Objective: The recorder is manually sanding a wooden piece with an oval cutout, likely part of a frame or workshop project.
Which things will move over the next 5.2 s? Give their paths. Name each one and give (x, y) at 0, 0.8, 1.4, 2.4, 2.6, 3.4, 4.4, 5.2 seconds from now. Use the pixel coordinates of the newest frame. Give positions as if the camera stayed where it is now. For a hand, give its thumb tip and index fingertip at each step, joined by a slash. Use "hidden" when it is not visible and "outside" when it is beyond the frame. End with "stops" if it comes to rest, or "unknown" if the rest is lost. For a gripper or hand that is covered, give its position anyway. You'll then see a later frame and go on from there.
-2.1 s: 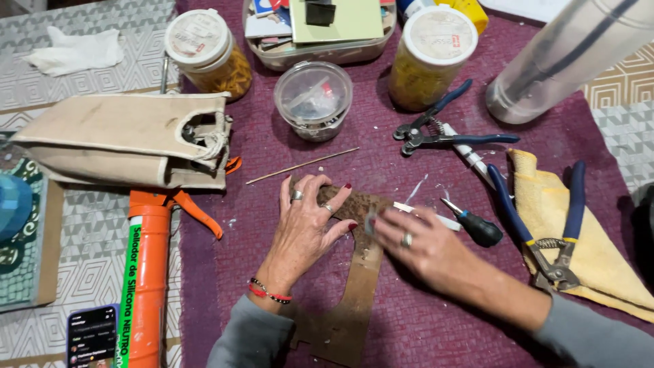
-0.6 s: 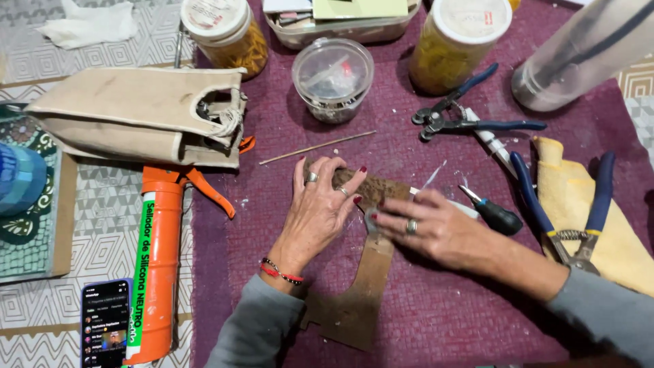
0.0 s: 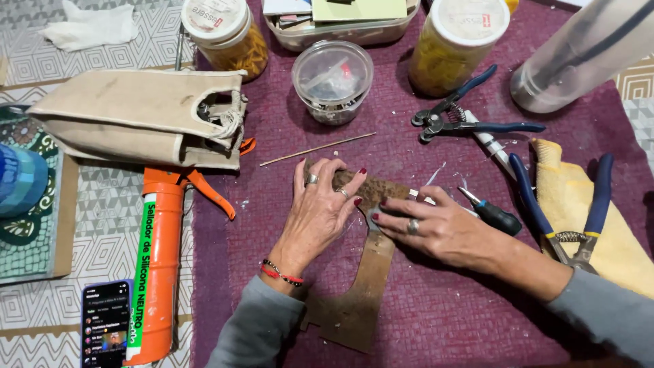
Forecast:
small folded piece of sandpaper: (376, 219) (374, 225) (378, 225) (385, 218) (379, 218) (396, 212) (392, 229) (381, 190)
right hand: (401, 234)/(386, 231) (399, 244)/(388, 239) (407, 246)/(388, 240) (407, 237)/(390, 231) (397, 242)/(383, 234) (413, 235)/(396, 221) (404, 262)/(391, 245) (398, 214)/(383, 201)

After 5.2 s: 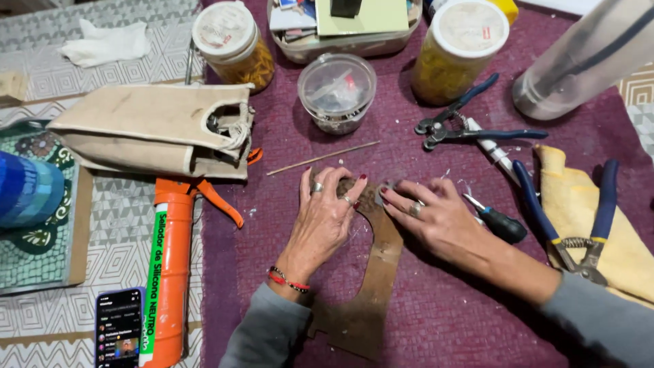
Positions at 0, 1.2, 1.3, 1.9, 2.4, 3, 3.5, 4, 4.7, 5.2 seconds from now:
small folded piece of sandpaper: (384, 194) (370, 221) (375, 198) (375, 221) (383, 213) (398, 216) (397, 191) (387, 203) (390, 195) (410, 207)
right hand: (401, 218)/(386, 205) (390, 239)/(376, 233) (396, 218)/(379, 207) (396, 243)/(382, 235) (403, 235)/(386, 228) (418, 240)/(401, 229) (410, 218)/(394, 201) (402, 231)/(389, 218) (404, 220)/(389, 206) (433, 223)/(411, 213)

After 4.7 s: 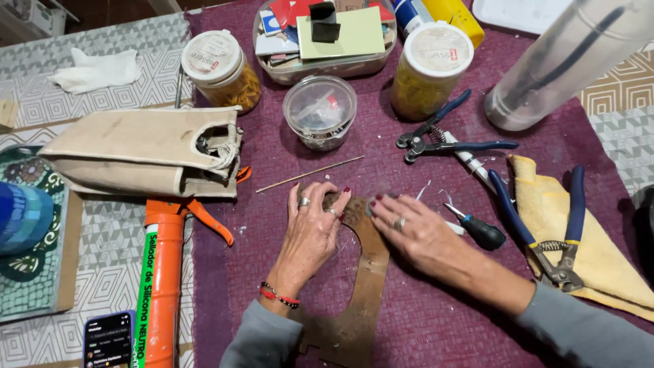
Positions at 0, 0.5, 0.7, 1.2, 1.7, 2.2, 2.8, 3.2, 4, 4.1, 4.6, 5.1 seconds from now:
brown wooden panel with oval cutout: (344, 274) (347, 276) (344, 278) (335, 274) (338, 269) (335, 250) (335, 259) (342, 260) (323, 257) stops
small folded piece of sandpaper: (375, 208) (393, 218) (434, 197) (439, 202) (449, 196) (439, 202) (426, 208) (410, 221) (383, 270) (385, 232) (378, 267) (373, 262)
left hand: (338, 219)/(349, 195) (342, 220)/(351, 193) (359, 237)/(336, 195) (388, 288)/(358, 257) (353, 325)/(351, 286) (345, 314)/(351, 276) (331, 317)/(346, 285) (351, 265)/(351, 228) (352, 237)/(346, 209) (350, 238)/(346, 210) stops
right hand: (389, 231)/(374, 219) (416, 232)/(394, 224) (457, 224)/(438, 183) (453, 216)/(439, 180) (459, 211)/(452, 178) (452, 220)/(438, 188) (435, 219)/(427, 203) (423, 239)/(414, 224) (409, 297)/(391, 284) (407, 258)/(391, 244) (411, 290)/(383, 278) (412, 278)/(379, 272)

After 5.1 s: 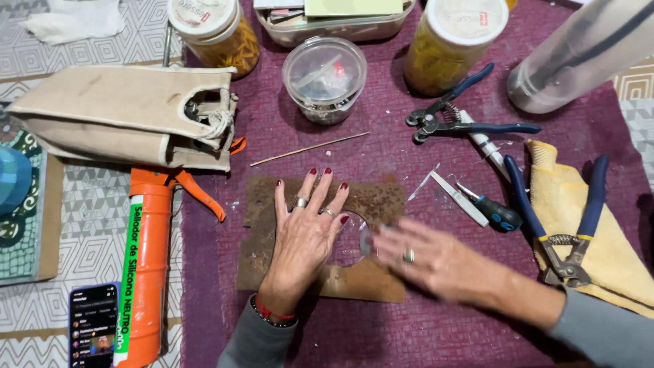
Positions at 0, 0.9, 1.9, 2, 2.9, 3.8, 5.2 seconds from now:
small folded piece of sandpaper: (370, 242) (388, 226) (388, 246) (393, 227) (375, 249) (372, 268) (381, 243)
right hand: (410, 260)/(376, 253) (419, 255)/(393, 238) (414, 276)/(393, 255) (414, 256)/(396, 237) (403, 280)/(383, 264) (410, 294)/(381, 282) (414, 262)/(393, 251)

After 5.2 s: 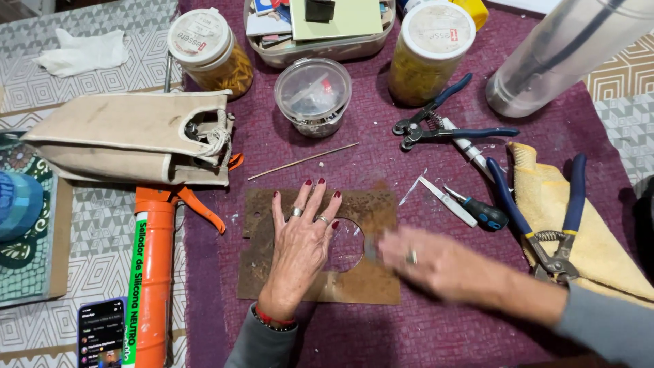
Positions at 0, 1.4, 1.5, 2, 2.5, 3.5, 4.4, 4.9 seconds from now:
small folded piece of sandpaper: (372, 248) (381, 259) (381, 258) (378, 272) (378, 273) (380, 208) (374, 245) (362, 233)
right hand: (404, 266)/(383, 255) (399, 306)/(384, 271) (403, 306)/(384, 271) (407, 289)/(385, 278) (399, 311)/(385, 287) (387, 233)/(383, 214) (399, 258)/(382, 246) (385, 254)/(368, 240)

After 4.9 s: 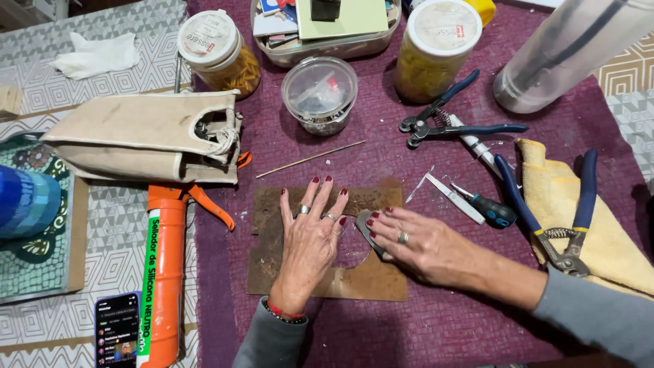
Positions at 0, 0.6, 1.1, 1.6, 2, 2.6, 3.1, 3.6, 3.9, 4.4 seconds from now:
brown wooden panel with oval cutout: (328, 242) (327, 241) (328, 240) (329, 242) (330, 242) (328, 240) (334, 241) (354, 204) (333, 214) (380, 240)
small folded piece of sandpaper: (369, 229) (370, 278) (374, 234) (380, 199) (386, 197) (456, 196) (463, 199) (470, 201) stops
left hand: (342, 222)/(347, 195) (343, 217)/(346, 194) (341, 221)/(346, 193) (342, 223)/(347, 194) (341, 224)/(348, 193) (357, 305)/(352, 252) (334, 292)/(346, 261) (349, 227)/(353, 192) (333, 234)/(368, 218) (359, 290)/(381, 271)
right hand: (392, 250)/(375, 236) (393, 307)/(381, 293) (397, 255)/(376, 238) (390, 223)/(380, 202) (392, 221)/(387, 197) (474, 216)/(456, 194) (481, 219)/(467, 199) (487, 217)/(473, 200) (492, 217)/(478, 199) (495, 218)/(473, 197)

